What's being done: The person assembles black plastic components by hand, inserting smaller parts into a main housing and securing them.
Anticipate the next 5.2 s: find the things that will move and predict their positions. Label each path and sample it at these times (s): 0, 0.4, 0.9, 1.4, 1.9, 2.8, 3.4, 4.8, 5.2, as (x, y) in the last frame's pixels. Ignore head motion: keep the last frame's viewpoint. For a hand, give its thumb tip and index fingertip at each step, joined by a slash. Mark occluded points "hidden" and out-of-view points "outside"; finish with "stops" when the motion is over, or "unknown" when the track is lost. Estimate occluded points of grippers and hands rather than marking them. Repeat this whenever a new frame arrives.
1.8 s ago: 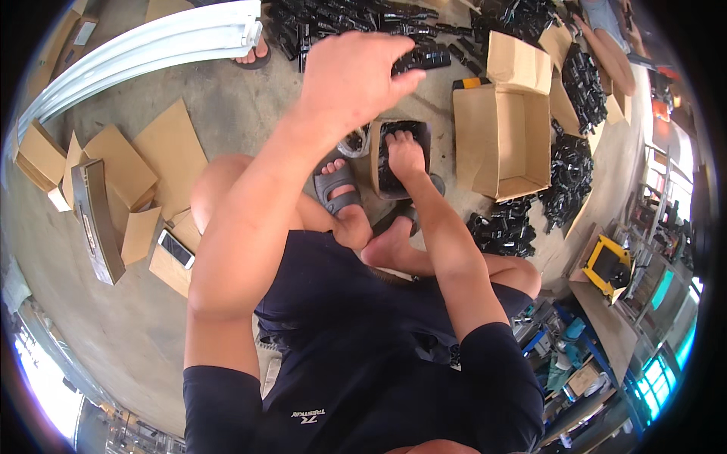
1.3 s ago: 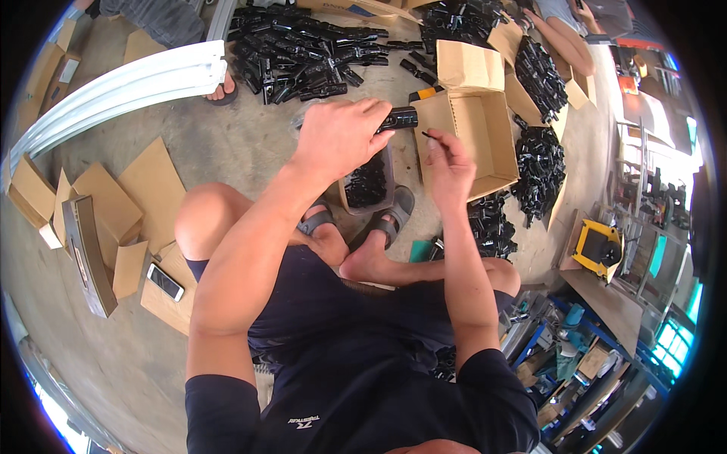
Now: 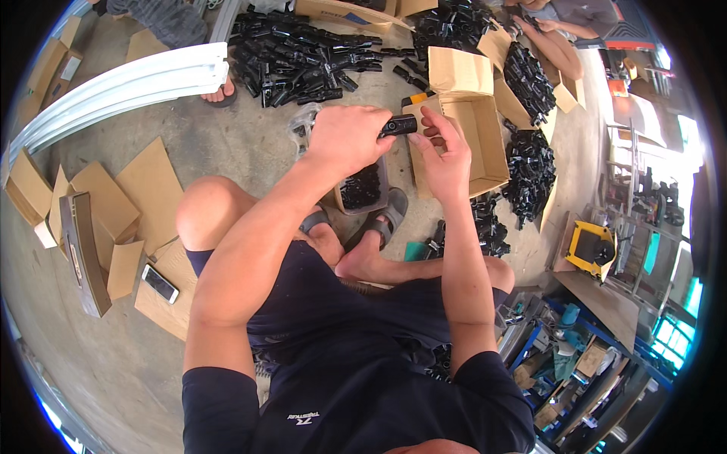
black T-shaped pipe joint: (395, 125) (405, 133) (398, 97) (358, 60) (349, 56) (410, 159) (452, 202) (446, 207) (446, 206)
left hand: (389, 142)/(385, 122) (409, 146)/(406, 129) (402, 101)/(397, 85) (349, 45)/(342, 41) (333, 40)/(328, 42) (405, 142)/(404, 140) (454, 197)/(449, 190) (448, 204)/(442, 195) (448, 204)/(440, 194)
right hand: (412, 137)/(421, 113) (425, 141)/(420, 120) (433, 94)/(418, 80) (306, 157)/(306, 156) (298, 166)/(298, 164) (453, 184)/(451, 173) (456, 200)/(450, 194) (453, 210)/(445, 205) (458, 214)/(454, 210)

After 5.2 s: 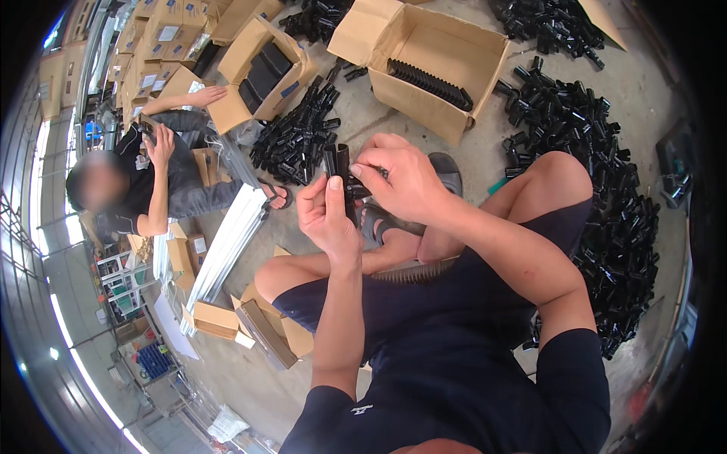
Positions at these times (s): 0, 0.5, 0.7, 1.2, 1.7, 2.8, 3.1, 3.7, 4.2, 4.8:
black T-shaped pipe joint: (343, 179) (346, 184) (344, 183) (348, 183) (352, 180) (342, 181) (332, 180) (591, 50) hidden hidden
left hand: (333, 181)/(326, 179) (333, 183)/(326, 181) (331, 181)/(325, 179) (334, 181)/(327, 179) (334, 182)/(330, 179) (322, 182)/(322, 179) (309, 181)/(311, 175) (343, 187)/(343, 180) (368, 184)/(360, 184) (348, 167)/(328, 149)
right hand: (360, 174)/(362, 171) (361, 173)/(363, 171) (360, 173)/(363, 172) (364, 171)/(368, 168) (363, 169)/(366, 168) (352, 173)/(357, 171) (347, 186)/(345, 173) (605, 85)/(601, 73) (670, 270)/(672, 277) (508, 143)/(504, 126)

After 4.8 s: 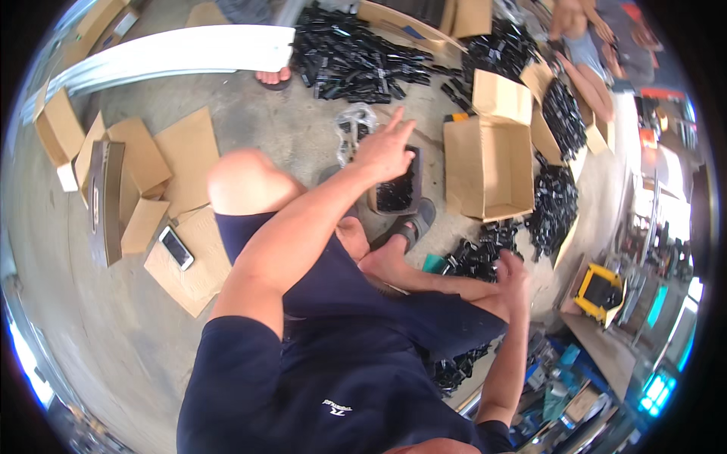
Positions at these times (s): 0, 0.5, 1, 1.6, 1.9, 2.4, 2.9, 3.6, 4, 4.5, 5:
black T-shaped pipe joint: hidden hidden hidden hidden hidden hidden (525, 201) (508, 257) (459, 259) (452, 279) (450, 292)
left hand: (409, 154)/(409, 122) (382, 201)/(362, 193) (327, 223)/(300, 205) (340, 254)/(321, 223) (337, 247)/(311, 212) (343, 261)/(311, 235) (356, 250)/(328, 234) (502, 258)/(501, 240) (446, 264)/(454, 244) (443, 288)/(455, 265) (447, 311)/(459, 279)
right hand: (500, 264)/(504, 253) (385, 265)/(390, 257) (355, 261)/(362, 251) (355, 291)/(365, 271) (497, 339)/(508, 321) (521, 218)/(526, 219) (520, 203)/(530, 204) (505, 262)/(513, 238) (447, 275)/(476, 242) (432, 294)/(461, 269) (428, 308)/(462, 280)

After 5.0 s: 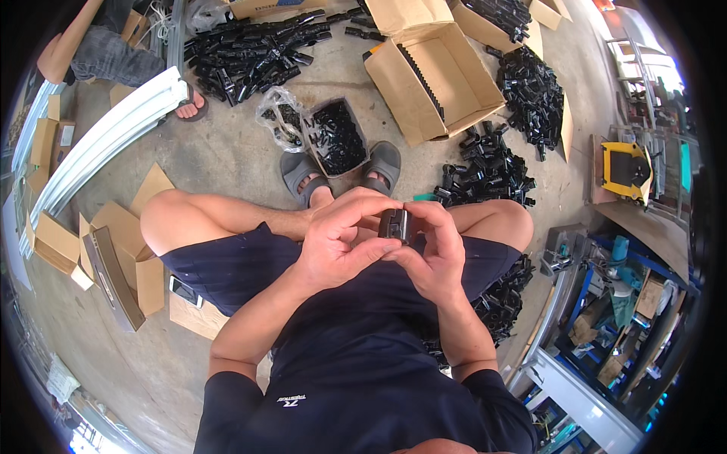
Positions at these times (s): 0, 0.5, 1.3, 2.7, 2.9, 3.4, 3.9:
black T-shaped pipe joint: (395, 225) (395, 224) (386, 220) (391, 224) (382, 217) (372, 209) (379, 205)
left hand: (397, 249)/(396, 205) (391, 240)/(396, 202) (382, 230)/(384, 196) (388, 239)/(392, 204) (369, 209)/(375, 190) (357, 193)/(358, 182) (362, 195)/(367, 183)
right hand: (381, 253)/(407, 206) (382, 253)/(406, 208) (375, 248)/(399, 198) (387, 249)/(403, 210) (383, 241)/(398, 197) (378, 232)/(382, 203) (384, 225)/(383, 203)

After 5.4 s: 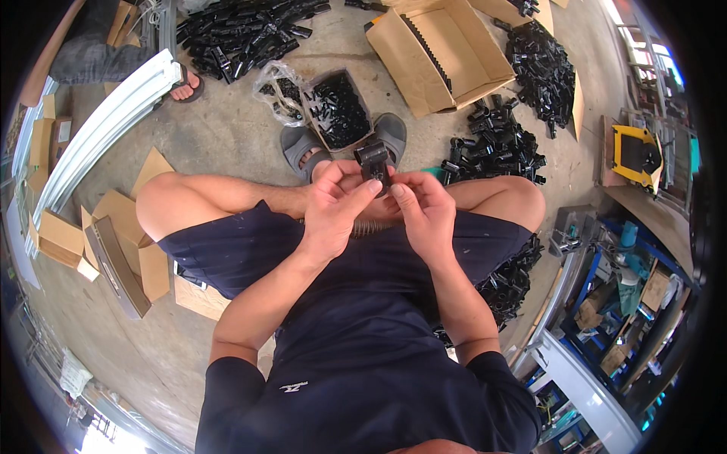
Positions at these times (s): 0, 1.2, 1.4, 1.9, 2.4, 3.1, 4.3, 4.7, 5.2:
black T-shaped pipe joint: (374, 165) (384, 175) (387, 174) (397, 182) (394, 180) (395, 187) (388, 180) stops
left hand: (374, 183)/(371, 167) (380, 195)/(365, 179) (381, 195)/(370, 177) (383, 198)/(378, 178) (380, 195)/(378, 175) (376, 205)/(377, 183) (378, 203)/(375, 179) (382, 198)/(378, 178) (381, 197)/(377, 179)
right hand: (395, 188)/(394, 178) (395, 190)/(401, 185) (393, 190)/(400, 169) (401, 189)/(399, 172) (398, 190)/(393, 174) (399, 201)/(401, 175) (398, 196)/(399, 189) (399, 193)/(403, 185) (397, 194)/(407, 184)

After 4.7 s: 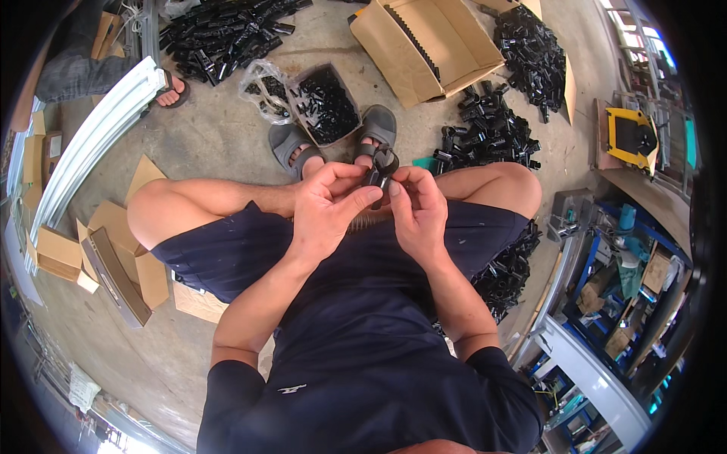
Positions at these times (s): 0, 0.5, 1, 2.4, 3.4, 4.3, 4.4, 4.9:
black T-shaped pipe joint: (379, 174) (378, 176) (380, 175) (392, 183) (392, 194) (381, 185) (381, 184) (385, 180)
left hand: (373, 192)/(368, 172) (372, 190)/(367, 172) (373, 195)/(368, 177) (378, 208)/(375, 186) (375, 223)/(370, 194) (367, 210)/(363, 189) (368, 210)/(363, 190) (374, 210)/(365, 181)
right hand: (391, 185)/(394, 177) (389, 186)/(398, 176) (397, 184)/(406, 179) (396, 194)/(408, 154) (397, 215)/(412, 172) (393, 197)/(402, 186) (392, 197)/(402, 186) (406, 186)/(399, 181)

